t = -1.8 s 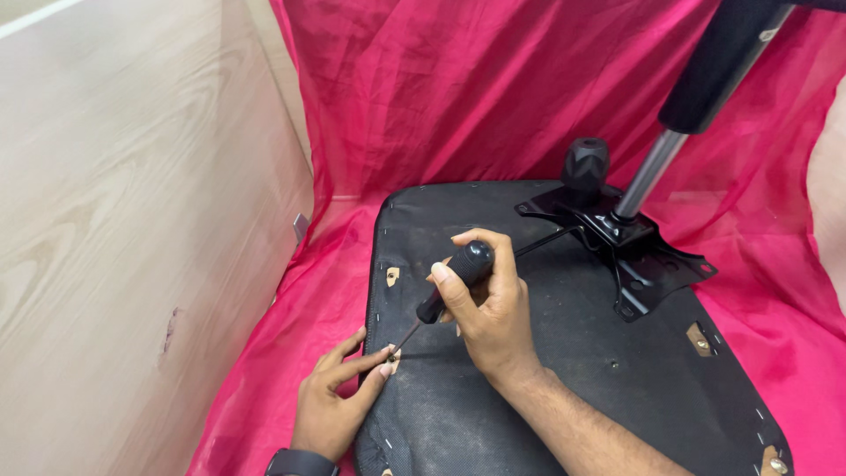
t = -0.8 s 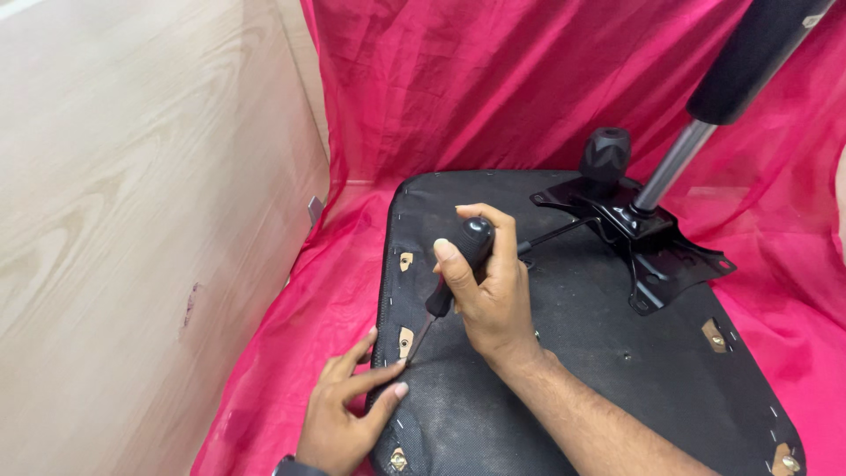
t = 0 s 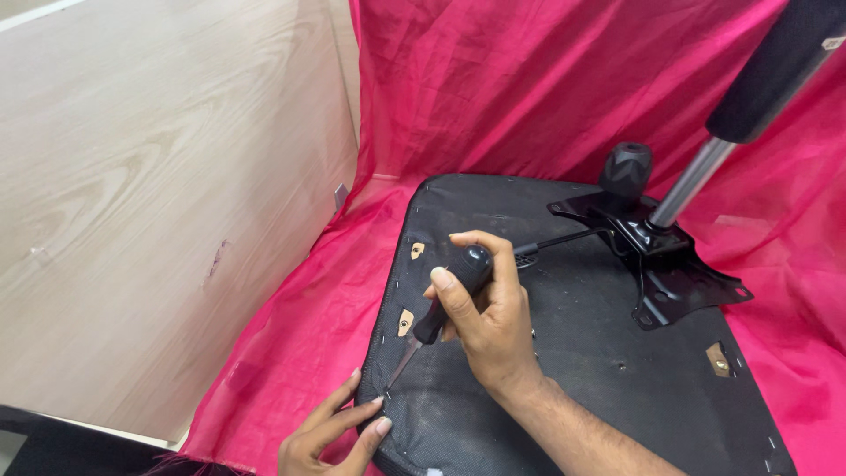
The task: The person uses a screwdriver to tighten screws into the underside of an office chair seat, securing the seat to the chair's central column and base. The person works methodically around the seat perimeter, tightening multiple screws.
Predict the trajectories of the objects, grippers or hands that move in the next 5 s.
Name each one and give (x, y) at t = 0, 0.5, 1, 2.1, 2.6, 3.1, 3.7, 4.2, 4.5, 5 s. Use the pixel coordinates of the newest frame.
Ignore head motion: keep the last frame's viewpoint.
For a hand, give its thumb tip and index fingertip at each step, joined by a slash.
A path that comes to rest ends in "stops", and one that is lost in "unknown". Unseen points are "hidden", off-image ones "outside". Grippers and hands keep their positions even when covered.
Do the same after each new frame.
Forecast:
black-handled screwdriver: (438, 315) (419, 347) (432, 349) (401, 361) (396, 347) (393, 367) (402, 365) (403, 371) (401, 365) (392, 381)
brass-coloured screw: hidden hidden hidden hidden (389, 419) (392, 420) (388, 424) (386, 430) (385, 434) (382, 441)
left hand: (384, 428)/(376, 404) (387, 440)/(384, 419) (375, 438)/(374, 409) (391, 441)/(376, 425) (386, 446)/(379, 426) (393, 434)/(380, 420) (394, 430)/(385, 403) (397, 430)/(389, 402) (398, 426)/(387, 396) (399, 421)/(389, 393)
right hand: (440, 275)/(454, 242) (420, 324)/(433, 285) (416, 342)/(440, 301) (382, 362)/(386, 316) (369, 358)/(375, 289) (380, 376)/(373, 317) (396, 359)/(395, 307) (405, 356)/(394, 305) (409, 323)/(415, 265) (398, 344)/(388, 315)

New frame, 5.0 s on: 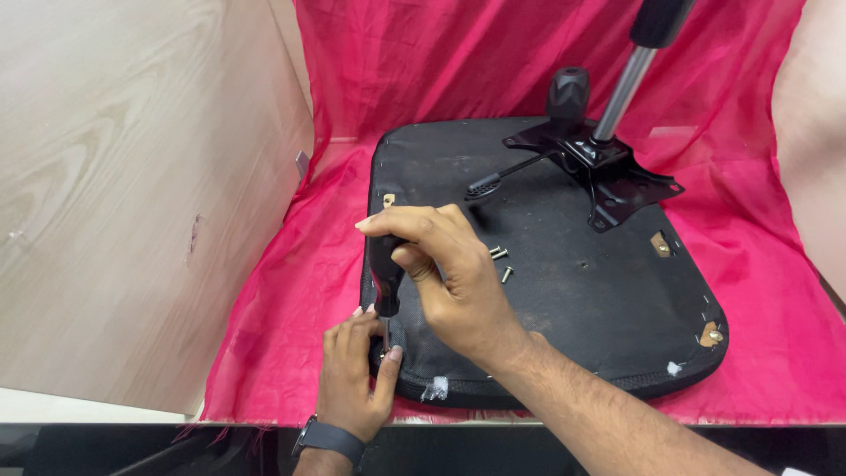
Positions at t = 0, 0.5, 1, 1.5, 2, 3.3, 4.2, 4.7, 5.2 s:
left hand: (396, 351)/(381, 328) (398, 357)/(382, 327) (396, 355)/(380, 334) (397, 358)/(387, 342) (393, 358)/(384, 339) (396, 361)/(388, 339) (396, 359)/(383, 337) (397, 358)/(384, 338) (400, 358)/(384, 345)
right hand: (386, 249)/(371, 227) (371, 257)/(375, 203) (379, 249)/(368, 200) (388, 250)/(372, 207) (393, 252)/(364, 225) (382, 245)/(376, 209) (394, 236)/(364, 214) (400, 251)/(383, 213) (395, 245)/(380, 198)

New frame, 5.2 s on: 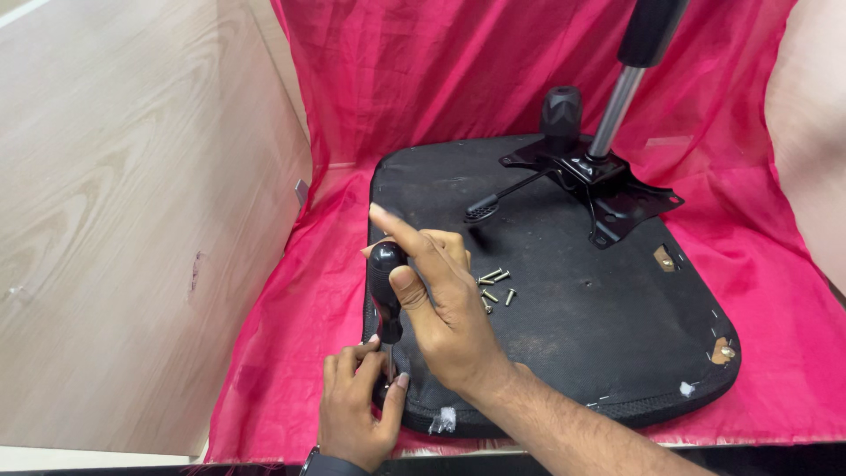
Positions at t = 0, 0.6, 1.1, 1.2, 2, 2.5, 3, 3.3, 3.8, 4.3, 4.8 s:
black-handled screwdriver: (387, 305) (381, 304) (386, 308) (385, 310) (372, 307) (372, 307) (379, 307) (380, 311) (374, 317) (380, 303) (380, 308)
right hand: (390, 276)/(374, 228) (380, 258)/(361, 230) (391, 265)/(364, 243) (374, 273)/(361, 246) (370, 267)/(345, 241) (365, 275)/(347, 241) (377, 266)/(352, 242) (361, 271)/(354, 246) (358, 292)/(351, 251) (366, 267)/(360, 235) (368, 276)/(359, 239)

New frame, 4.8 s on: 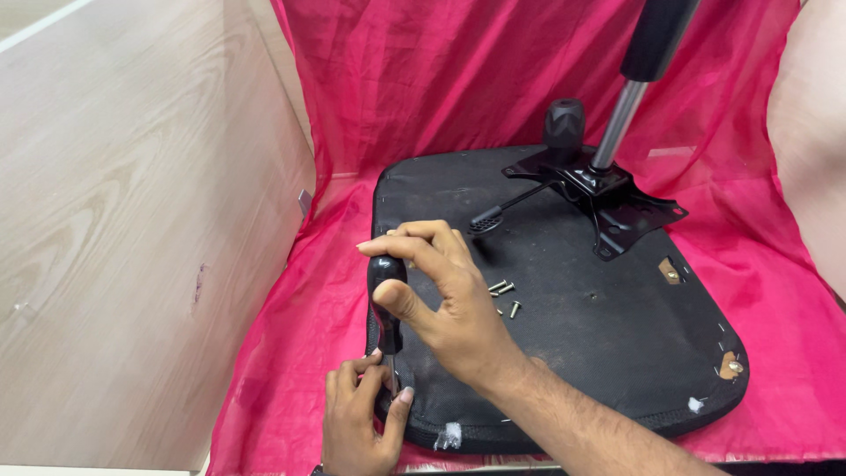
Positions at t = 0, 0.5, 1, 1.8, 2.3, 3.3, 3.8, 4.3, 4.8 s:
black-handled screwdriver: (389, 321) (390, 324) (390, 322) (392, 316) (399, 309) (390, 315) (482, 263) (450, 273) (450, 275)
left hand: (407, 393)/(390, 377) (406, 399)/(392, 378) (405, 393)/(391, 380) (407, 399)/(392, 388) (411, 394)/(392, 387) (406, 398)/(392, 388) (405, 387)/(391, 388) (409, 406)/(387, 378) (415, 392)/(385, 408)
right hand: (377, 289)/(367, 251) (377, 283)/(367, 252) (371, 285)/(368, 250) (396, 267)/(371, 242) (411, 262)/(391, 228) (396, 277)/(375, 229) (539, 232)/(537, 232) (477, 281)/(487, 264) (476, 282)/(486, 266)

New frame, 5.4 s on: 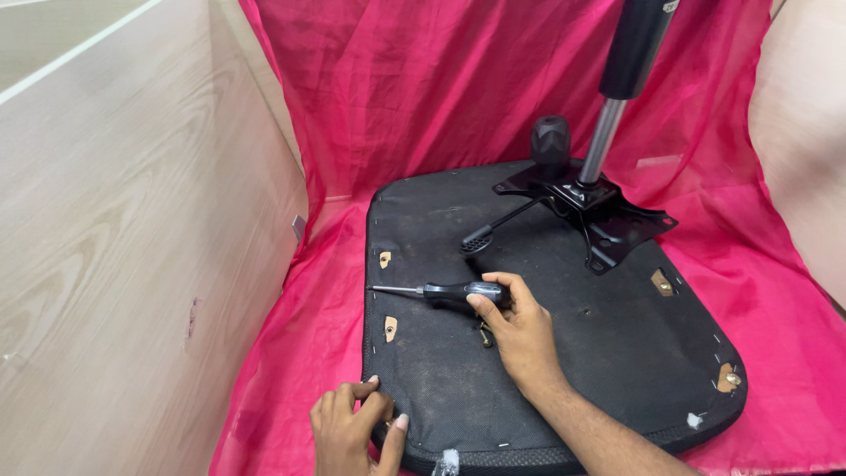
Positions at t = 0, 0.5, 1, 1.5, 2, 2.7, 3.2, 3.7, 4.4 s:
left hand: (401, 422)/(388, 413) (398, 429)/(382, 407) (412, 407)/(373, 436) (404, 415)/(381, 429) (398, 425)/(385, 413) (400, 421)/(388, 406) (409, 417)/(378, 395) (415, 407)/(374, 434) (411, 412)/(381, 426)

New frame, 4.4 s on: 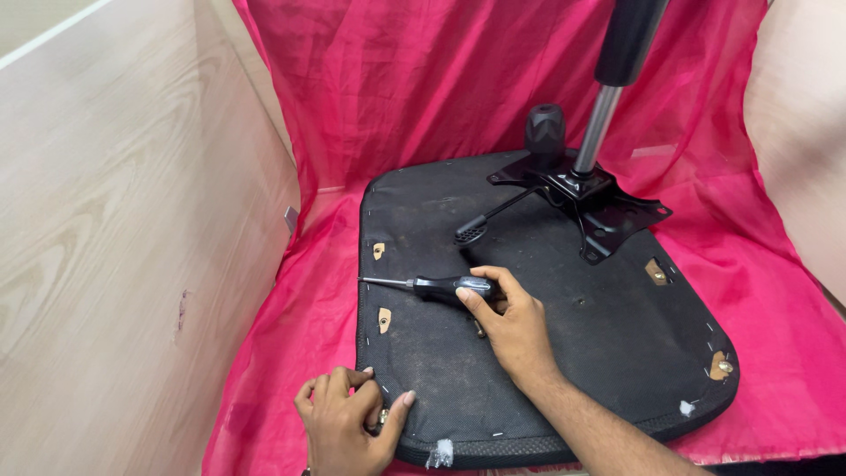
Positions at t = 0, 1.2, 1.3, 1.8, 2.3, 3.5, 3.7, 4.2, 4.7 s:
black-handled screwdriver: (435, 287) (446, 281) (446, 282) (495, 254) stops
left hand: (407, 401)/(377, 416) (403, 395)/(382, 410) (412, 390)/(378, 415) (399, 386)/(375, 408) (402, 401)/(388, 389) (398, 384)/(379, 412) (415, 398)/(372, 421) (397, 409)/(386, 398) (403, 391)/(373, 427)
right hand: (463, 293)/(471, 277) (481, 284)/(486, 269) (485, 283)/(489, 269) (545, 244)/(546, 241) (524, 254)/(548, 247) (524, 256)/(539, 253) stops

